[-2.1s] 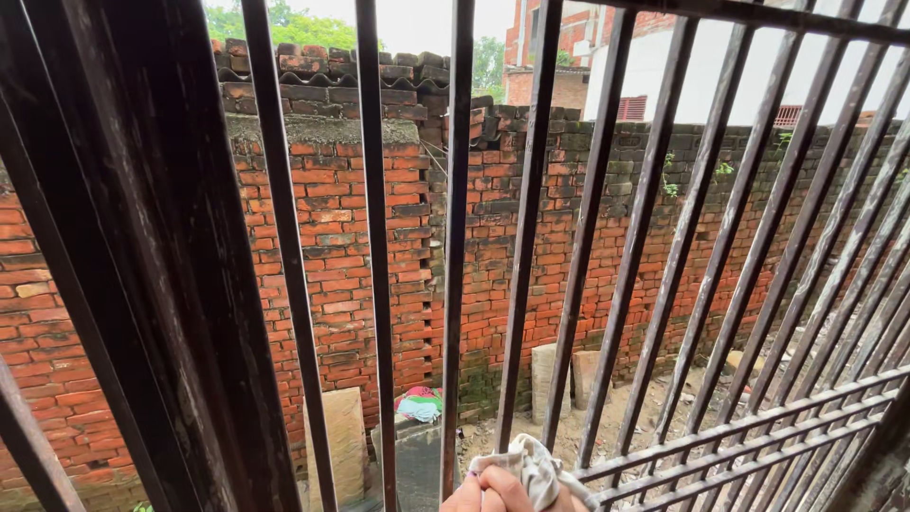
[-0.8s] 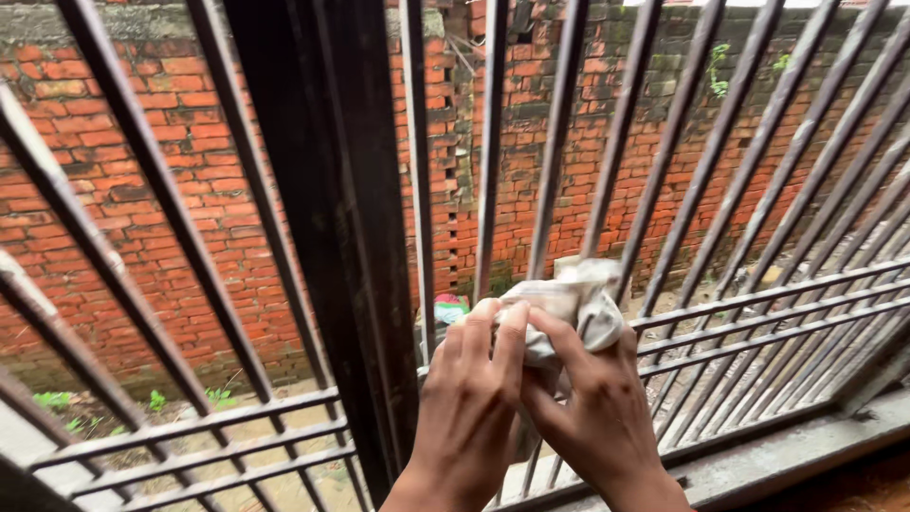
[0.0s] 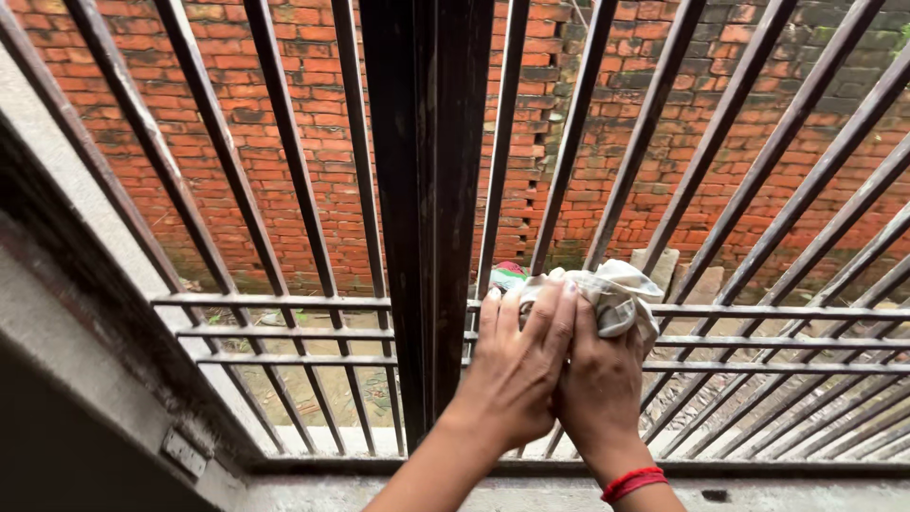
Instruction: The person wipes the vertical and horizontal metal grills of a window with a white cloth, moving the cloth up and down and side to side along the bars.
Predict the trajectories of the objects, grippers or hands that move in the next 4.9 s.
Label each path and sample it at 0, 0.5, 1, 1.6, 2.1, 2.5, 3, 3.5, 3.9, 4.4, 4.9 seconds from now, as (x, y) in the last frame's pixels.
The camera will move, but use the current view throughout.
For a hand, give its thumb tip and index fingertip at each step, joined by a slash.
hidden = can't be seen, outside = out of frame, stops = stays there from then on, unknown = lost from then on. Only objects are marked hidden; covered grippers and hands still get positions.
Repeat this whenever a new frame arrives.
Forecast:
white checked cloth: (597, 296) (612, 303) (551, 347) (545, 341) (528, 311) (531, 287) (525, 300) (510, 328) (544, 229) (564, 206) (557, 214)
left hand: (544, 383)/(564, 285) (555, 386)/(570, 296) (521, 427)/(510, 354) (510, 405)/(496, 347) (496, 367)/(471, 309) (500, 346)/(476, 285) (504, 367)/(477, 286) (489, 334)/(480, 296) (466, 270)/(455, 247) (419, 230)/(346, 204) (415, 225)/(383, 202)
right hand: (560, 338)/(580, 286) (559, 348)/(574, 299) (521, 399)/(520, 357) (498, 391)/(511, 348) (493, 360)/(512, 316) (496, 331)/(503, 295) (493, 336)/(515, 304) (504, 340)/(523, 332) (537, 235)/(566, 213) (527, 254)/(545, 223) (520, 252)/(541, 234)

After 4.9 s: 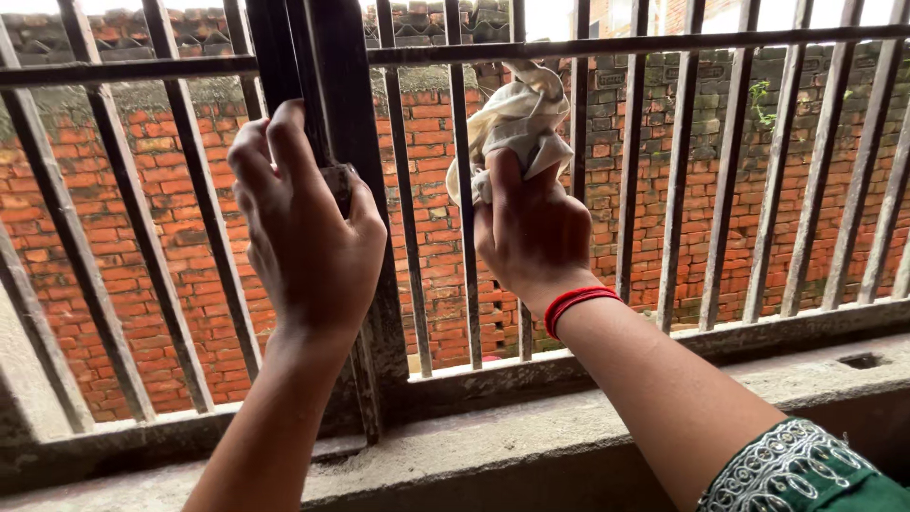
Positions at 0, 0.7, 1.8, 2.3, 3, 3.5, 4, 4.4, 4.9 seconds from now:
white checked cloth: (515, 131) (518, 150) (514, 232) (513, 259) (408, 99) (403, 250) (406, 328) (475, 239) (444, 196)
left hand: (345, 175)/(292, 113) (347, 176)/(291, 119) (338, 172)/(275, 126) (323, 168)/(256, 127) (332, 134)/(237, 127) (322, 145)/(231, 136) (324, 142)/(234, 136) (325, 139)/(244, 133) (322, 141)/(239, 139)
right hand: (485, 202)/(503, 162) (498, 216)/(499, 170) (504, 298)/(502, 258) (505, 311)/(511, 279) (355, 167)/(351, 86) (391, 290)/(412, 244) (405, 366)/(421, 334) (460, 251)/(501, 199) (444, 225)/(480, 183)

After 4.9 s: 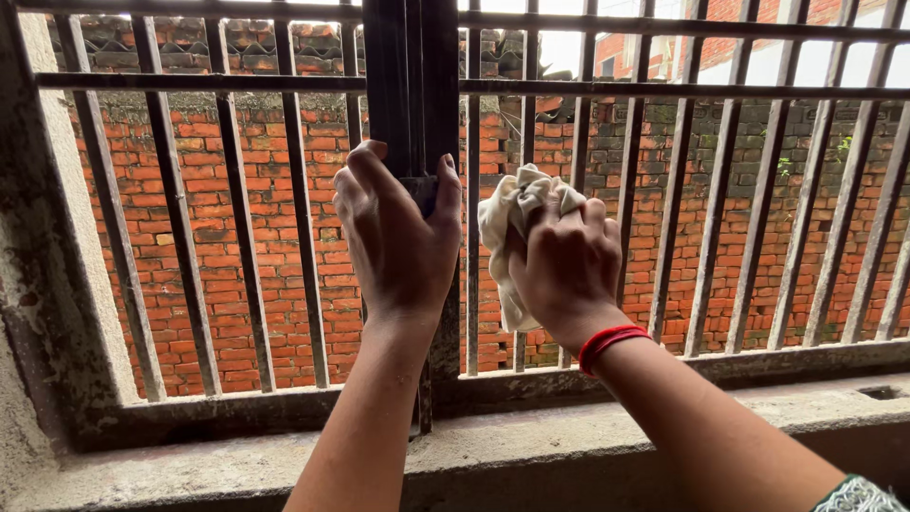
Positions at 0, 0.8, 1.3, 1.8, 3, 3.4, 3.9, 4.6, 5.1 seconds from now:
white checked cloth: (520, 220) (525, 337) (578, 202) (570, 291) (508, 171) (566, 134) (608, 233) (598, 317) (611, 243)
left hand: (446, 163)/(378, 154) (446, 165)/(383, 151) (446, 170)/(382, 158) (448, 170)/(384, 160) (409, 179)/(373, 175) (411, 177)/(387, 183) (419, 190)/(377, 160) (432, 170)/(377, 153) (438, 169)/(380, 155)
right hand: (518, 246)/(554, 212) (538, 350)/(561, 347) (568, 233)/(615, 211) (563, 309)/(592, 299) (509, 199)/(552, 165) (555, 148)/(621, 131) (596, 263)/(652, 234) (615, 344)/(646, 313) (608, 254)/(647, 226)

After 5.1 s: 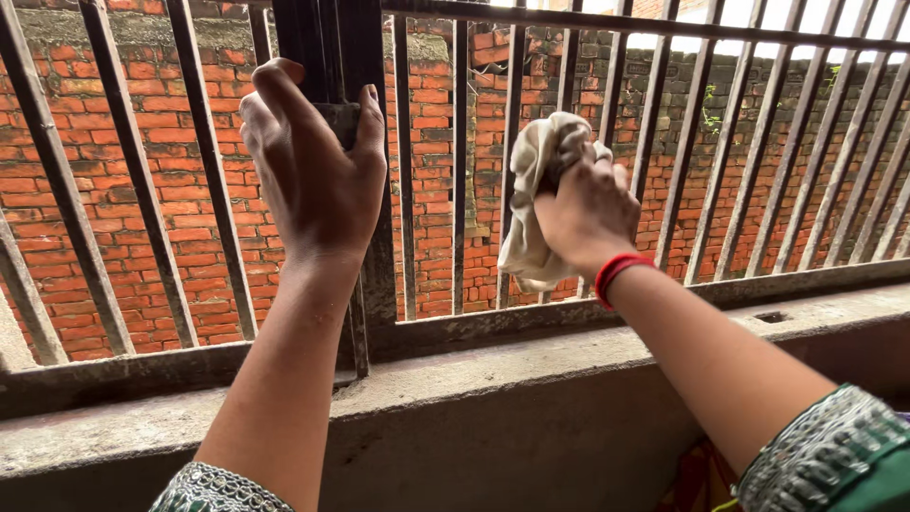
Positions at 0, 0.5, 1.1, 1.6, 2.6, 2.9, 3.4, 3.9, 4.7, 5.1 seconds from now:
white checked cloth: (545, 185) (537, 260) (614, 189) (605, 162) (593, 229) (650, 158) (636, 176) (623, 234) (526, 157) (500, 222)
right hand: (541, 196)/(579, 168) (544, 284)/(562, 268) (619, 204)/(635, 204) (582, 181)/(622, 158) (601, 260)/(615, 252) (626, 191)/(663, 155) (610, 211)/(649, 186) (607, 272)/(637, 283) (508, 189)/(531, 131) (460, 251)/(475, 235)

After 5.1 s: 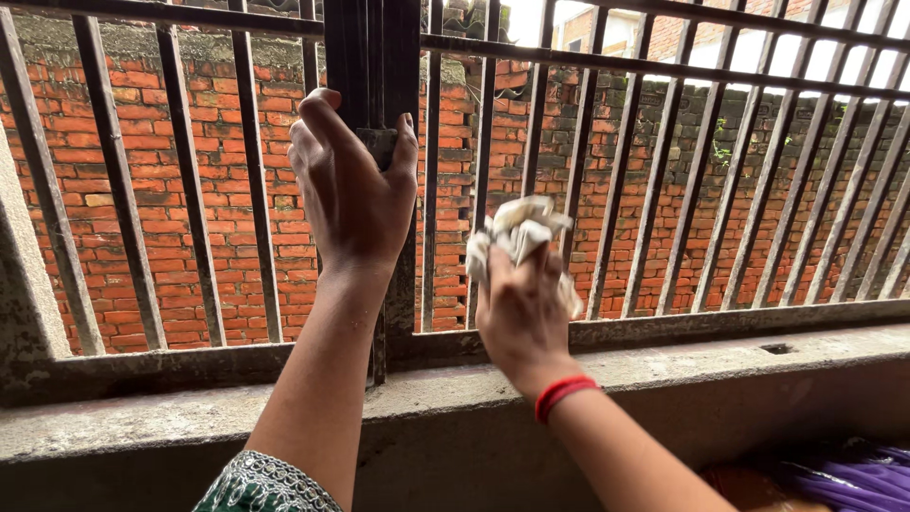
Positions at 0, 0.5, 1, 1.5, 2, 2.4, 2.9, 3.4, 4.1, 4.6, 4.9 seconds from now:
white checked cloth: (519, 245) (487, 241) (436, 222) (438, 296) (446, 309) (542, 161) (515, 167) (506, 268) (586, 119) (594, 196) (582, 246)
left hand: (404, 124)/(332, 98) (405, 119)/(329, 100) (389, 111)/(327, 110) (369, 109)/(327, 110) (375, 110)/(333, 110) (355, 106)/(323, 104) (356, 97)/(320, 98) (354, 88)/(310, 88) (360, 93)/(314, 93) stops
right hand: (480, 271)/(494, 256) (463, 269)/(479, 258) (426, 242)/(428, 194) (432, 334)/(427, 285) (452, 329)/(448, 312) (521, 174)/(526, 160) (477, 223)/(483, 179) (492, 311)/(487, 303) (571, 140)/(612, 91) (578, 217)/(588, 214) (574, 255)/(593, 245)

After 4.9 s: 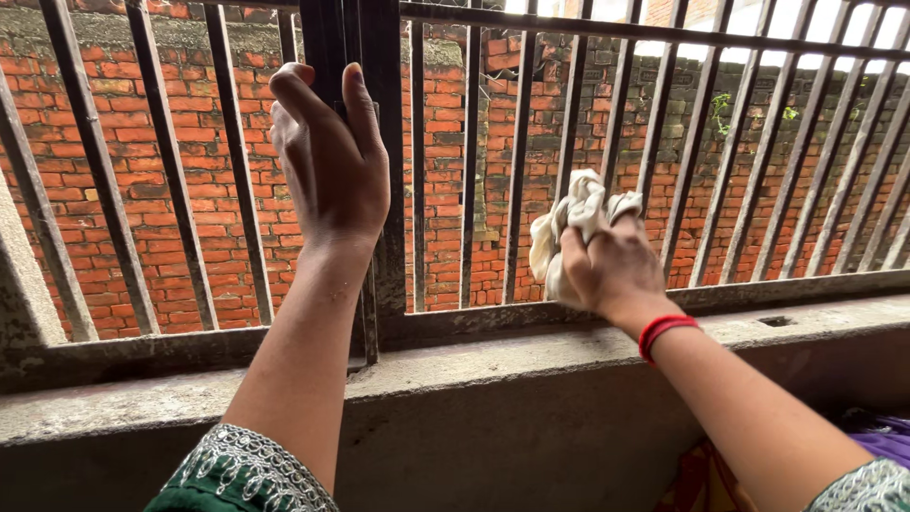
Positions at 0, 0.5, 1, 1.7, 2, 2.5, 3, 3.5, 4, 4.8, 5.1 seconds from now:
white checked cloth: (579, 228) (586, 274) (673, 131) (638, 234) (634, 256) (709, 152) (684, 199) (677, 243) (674, 266) (689, 317) (696, 288)
left hand: (355, 77)/(310, 78) (353, 75)/(308, 76) (352, 75)/(306, 76) (353, 77)/(307, 75) (352, 77)/(308, 78) (340, 76)/(299, 77) (334, 66)/(317, 93) (335, 92)/(317, 105) (351, 132)/(307, 111) (401, 308)/(400, 325) (388, 350)/(389, 349)
right hand: (571, 236)/(590, 226) (578, 280)/(590, 286) (660, 124)/(682, 99) (623, 274)/(615, 265) (638, 289)/(628, 273) (687, 169)/(697, 178) (660, 219)/(672, 234) (651, 263)/(673, 262) (651, 281)/(662, 285) (676, 335)/(687, 302) (689, 309)/(698, 267)

